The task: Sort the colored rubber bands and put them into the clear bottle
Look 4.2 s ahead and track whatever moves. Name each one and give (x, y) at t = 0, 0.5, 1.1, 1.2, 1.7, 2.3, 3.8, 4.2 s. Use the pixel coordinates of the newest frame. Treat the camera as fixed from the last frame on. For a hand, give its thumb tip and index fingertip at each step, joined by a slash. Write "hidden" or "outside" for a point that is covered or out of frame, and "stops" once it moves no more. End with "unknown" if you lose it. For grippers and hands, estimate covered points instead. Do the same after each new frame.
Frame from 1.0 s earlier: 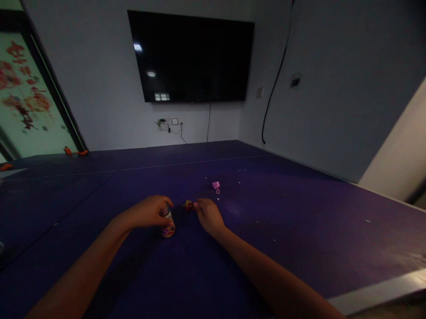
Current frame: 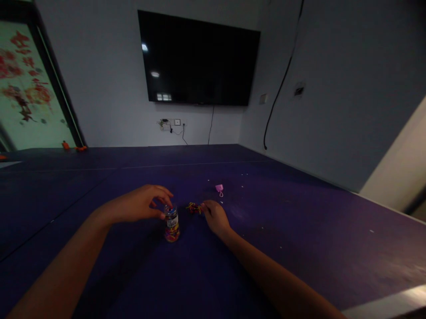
small clear bottle with label: (172, 224) (172, 226) (172, 227) (172, 228) (175, 219) (183, 205) stops
bunch of colored rubber bands: (194, 208) (194, 208) (190, 208) (190, 207) (200, 212) stops
left hand: (165, 217)/(172, 211) (168, 228)/(175, 219) (172, 226)/(174, 228) (172, 226)/(174, 229) (174, 216)/(179, 215) (182, 204)/(185, 200) (174, 186)/(178, 186) (179, 187)/(181, 186)
right hand: (202, 205)/(200, 211) (203, 205)/(200, 212) (195, 210)/(188, 203) (191, 212)/(186, 202) (196, 212)/(190, 211) (201, 200)/(197, 200) (180, 189)/(181, 186) (182, 189)/(181, 185)

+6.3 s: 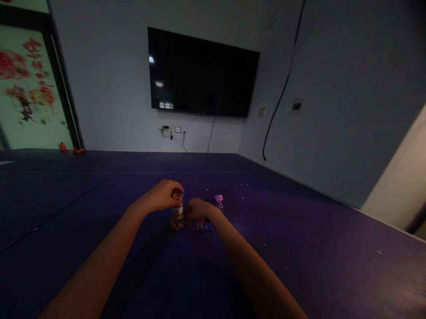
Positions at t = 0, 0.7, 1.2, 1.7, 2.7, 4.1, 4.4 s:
left hand: (178, 204)/(184, 195) (182, 207)/(186, 198) (183, 207)/(186, 199) (179, 207)/(183, 196) (179, 210)/(185, 213) (177, 206)/(182, 201) (172, 198)/(178, 194)
right hand: (189, 224)/(188, 222) (204, 237)/(198, 219) (201, 227)/(196, 227) (198, 224)/(195, 221) (198, 224)/(194, 216) (187, 194)/(183, 194) (184, 198)/(180, 197)

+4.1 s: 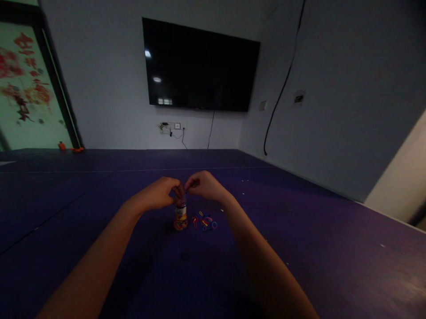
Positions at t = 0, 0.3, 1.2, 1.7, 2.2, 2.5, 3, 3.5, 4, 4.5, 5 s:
left hand: (178, 203)/(184, 198) (173, 196)/(179, 192) (179, 197)/(184, 195) (181, 198)/(186, 200) (179, 198)/(184, 199) (180, 199)/(186, 203) (192, 204)/(191, 207) (190, 206)/(190, 207) (183, 199)/(187, 197) (179, 203)/(179, 201) (177, 201)/(177, 200)
right hand: (189, 192)/(184, 192) (186, 195)/(181, 195) (191, 197)/(187, 195) (187, 259)/(189, 255) (211, 217)/(210, 218) (220, 222)/(217, 226) (208, 234)/(200, 219) (206, 218)/(199, 220) (207, 206)/(200, 207) (186, 193)/(182, 193) (183, 201)/(184, 195)

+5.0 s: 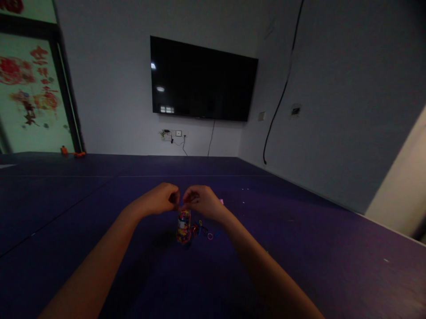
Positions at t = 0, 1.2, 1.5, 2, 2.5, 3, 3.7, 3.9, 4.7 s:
left hand: (177, 209)/(177, 207) (161, 235)/(160, 231) (173, 208)/(172, 207) (181, 207)/(181, 211) (183, 216)/(185, 209) (182, 219)/(185, 218) (182, 218)/(186, 217) (183, 217)/(186, 215) (179, 211)/(183, 213)
right hand: (183, 209)/(185, 203) (189, 254)/(190, 247) (184, 253)/(188, 248) (192, 247)/(190, 249) (199, 221)/(192, 222) (198, 233)/(196, 232) (200, 230)/(192, 231) (200, 228)/(193, 231) (192, 197)/(186, 196)

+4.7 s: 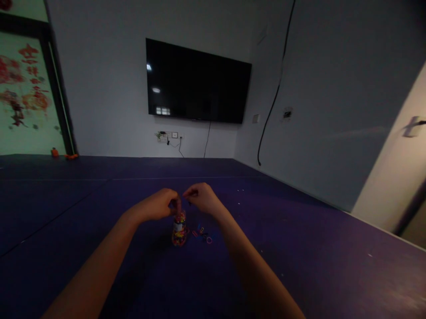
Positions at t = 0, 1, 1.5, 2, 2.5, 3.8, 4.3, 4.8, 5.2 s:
bunch of colored rubber bands: (202, 235) (202, 235) (202, 235) (202, 235) hidden hidden (209, 235) stops
left hand: (176, 213)/(180, 215) (174, 210)/(171, 204) (173, 208)/(172, 203) (182, 213)/(181, 211) (180, 213)/(182, 212) (181, 206)/(181, 203) (187, 191)/(186, 190) (212, 248)/(213, 231) (211, 243)/(209, 233)
right hand: (189, 199)/(182, 198) (180, 206)/(173, 205) (182, 208)/(175, 206) (202, 213)/(191, 209) (196, 245)/(185, 237) (202, 235)/(195, 234) (210, 228)/(202, 227) (215, 246)/(211, 233) (210, 241)/(209, 237)

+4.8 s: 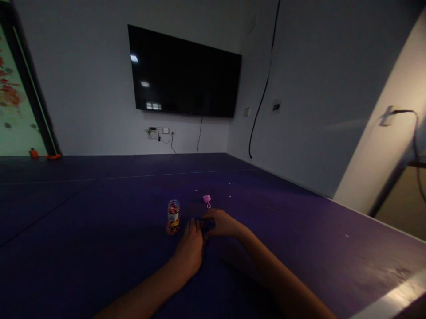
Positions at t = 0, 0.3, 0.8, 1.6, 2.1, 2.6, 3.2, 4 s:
bunch of colored rubber bands: (204, 226) (202, 228) (201, 224) (200, 217) (199, 229) stops
left hand: (204, 242)/(204, 225) (203, 236)/(200, 227) (194, 231)/(201, 236) (195, 218)/(203, 211) (170, 200)/(170, 190) (169, 200)/(170, 190) (173, 210)/(172, 195) (174, 210)/(174, 188)
right hand: (206, 239)/(203, 227) (202, 235)/(201, 231) (204, 227)/(198, 230) (207, 214)/(199, 216) (203, 215)/(197, 215) (205, 213)/(199, 213) (171, 191)/(167, 190) (202, 207)/(195, 206)

